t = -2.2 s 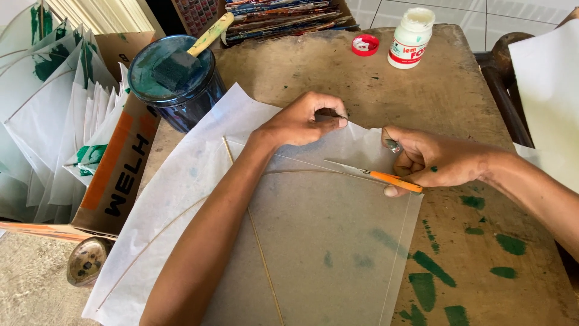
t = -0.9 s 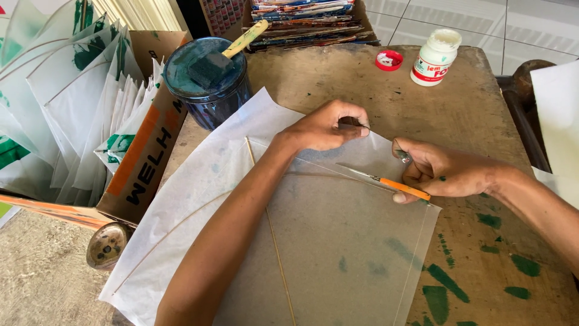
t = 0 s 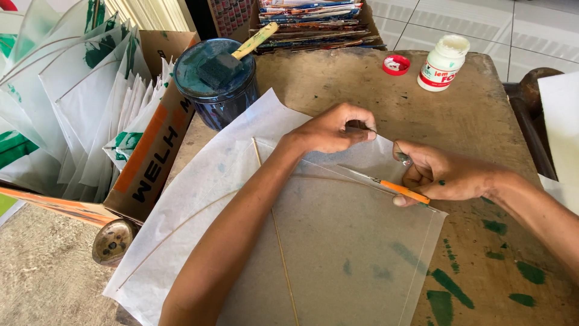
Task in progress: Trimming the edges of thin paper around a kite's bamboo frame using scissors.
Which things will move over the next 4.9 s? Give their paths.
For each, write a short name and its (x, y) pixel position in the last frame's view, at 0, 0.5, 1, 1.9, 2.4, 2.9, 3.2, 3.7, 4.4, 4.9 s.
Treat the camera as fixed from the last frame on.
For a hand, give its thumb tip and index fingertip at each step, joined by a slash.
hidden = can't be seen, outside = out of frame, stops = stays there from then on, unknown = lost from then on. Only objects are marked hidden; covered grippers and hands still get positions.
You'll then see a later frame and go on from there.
orange-handled scissors: (387, 184) (385, 183) (382, 182) (376, 180) (374, 179) (370, 178) (368, 177) stops
left hand: (373, 134)/(370, 140) (373, 135)/(370, 141) (373, 135)/(370, 142) (373, 135)/(370, 142) (374, 135)/(370, 144) (373, 136)/(370, 144) (373, 135)/(371, 144) (365, 119)/(365, 129) (349, 126)/(342, 132) (349, 125)/(342, 132)
right hand: (393, 206)/(401, 177) (392, 205)/(396, 179) (388, 204)/(376, 175) (383, 201)/(369, 173) (381, 200)/(356, 162) (376, 198)/(349, 155) (375, 197)/(347, 144) (375, 198)/(353, 159) (374, 197)/(359, 169) (372, 197)/(350, 164)

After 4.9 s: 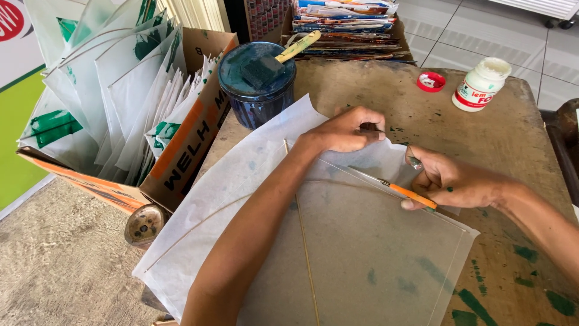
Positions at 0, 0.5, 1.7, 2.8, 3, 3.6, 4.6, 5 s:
orange-handled scissors: (395, 187) (393, 187) (383, 182) (377, 179) (377, 180) (374, 178) stops
right hand: (401, 209)/(381, 174) (397, 207)/(380, 176) (388, 202)/(373, 170) (383, 199)/(369, 168) (382, 200)/(372, 169) (380, 197)/(393, 171) (376, 195)/(376, 171) (374, 192)/(368, 169)

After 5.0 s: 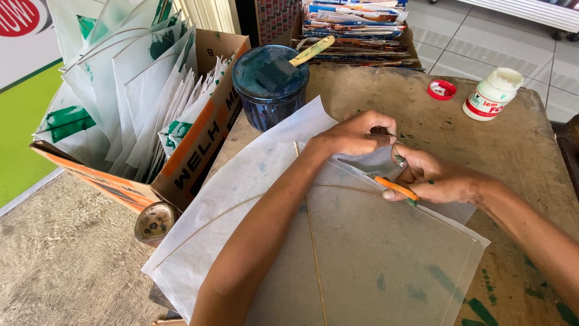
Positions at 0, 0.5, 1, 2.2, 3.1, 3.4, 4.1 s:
left hand: (390, 140)/(387, 147) (387, 139)/(387, 146) (386, 140)/(389, 147) (340, 126)/(352, 133) stops
right hand: (384, 198)/(378, 175) (381, 198)/(372, 172) (379, 197)/(385, 177) (378, 195)/(396, 174) stops

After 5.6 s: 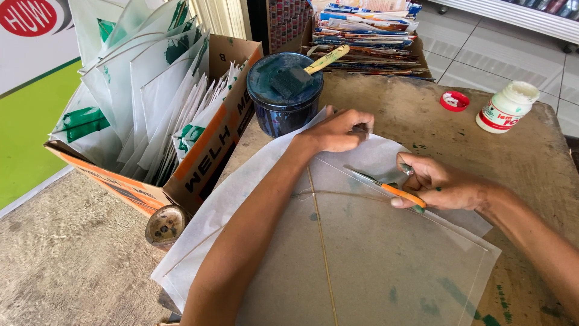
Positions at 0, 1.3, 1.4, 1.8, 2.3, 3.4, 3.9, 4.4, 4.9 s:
orange-handled scissors: (386, 187) (379, 184) (379, 184) (377, 183) (374, 181) (370, 181) (369, 179) (367, 177) (365, 177)
left hand: (352, 135)/(364, 142) (356, 132)/(367, 141) (355, 132)/(367, 141) (355, 132)/(367, 141) (356, 133)/(367, 140) (357, 132)/(366, 140) (357, 132)/(367, 141) (359, 132)/(368, 139) (367, 134)/(369, 139)
right hand: (391, 207)/(411, 183) (382, 203)/(402, 175) (381, 202)/(401, 176) (380, 201)/(400, 175) (378, 199)/(396, 175) (373, 197)/(393, 173) (372, 196)/(394, 172) (371, 195)/(391, 172) (369, 193)/(379, 168)

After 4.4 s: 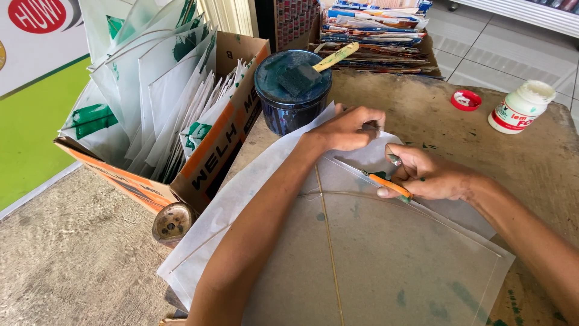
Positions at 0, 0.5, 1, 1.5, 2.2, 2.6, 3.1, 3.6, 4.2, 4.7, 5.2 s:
orange-handled scissors: (375, 177) (372, 177) (370, 175) (380, 179) (416, 189) (425, 203) (434, 216) (401, 200) (412, 216) (416, 218) (401, 210)
white paper kite with bamboo frame: (347, 243) (347, 243) (347, 243) (347, 245) (354, 261) (373, 281) (387, 296) (372, 270) (367, 270) stops
left hand: (367, 131)/(376, 138) (374, 134)/(376, 138) (374, 134)/(377, 139) (375, 136)/(378, 136) (363, 209)/(366, 206) (383, 231)/(384, 228) (386, 235)/(389, 234) (381, 153)/(378, 131) (378, 153)/(377, 149) (379, 148)/(379, 147) (379, 149)/(381, 147)
right hand: (378, 195)/(399, 172) (376, 194)/(387, 168) (374, 192)/(385, 168) (385, 195)/(395, 174) (418, 207)/(424, 183) (428, 227)/(426, 202) (438, 242)/(432, 215) (401, 226)/(399, 203) (411, 236)/(420, 231) (419, 232)/(425, 224) (403, 223)/(413, 212)

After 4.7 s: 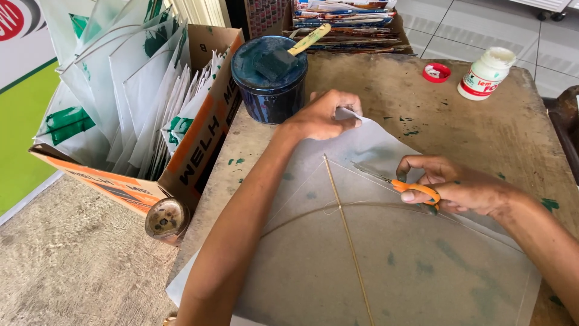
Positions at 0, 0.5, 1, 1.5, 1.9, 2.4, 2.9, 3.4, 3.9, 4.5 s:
orange-handled scissors: (398, 185) (385, 180) (379, 178) (378, 178) (378, 178) (378, 178) (377, 178) (376, 178) (375, 177) (372, 175)
right hand: (402, 197)/(407, 190) (387, 191)/(396, 180) (382, 191)/(390, 178) (380, 192)/(391, 180) (381, 194)/(400, 177) (382, 194)/(399, 177) (380, 194)/(399, 176) (379, 196)/(396, 173) (377, 194)/(397, 171) (376, 192)/(397, 169)

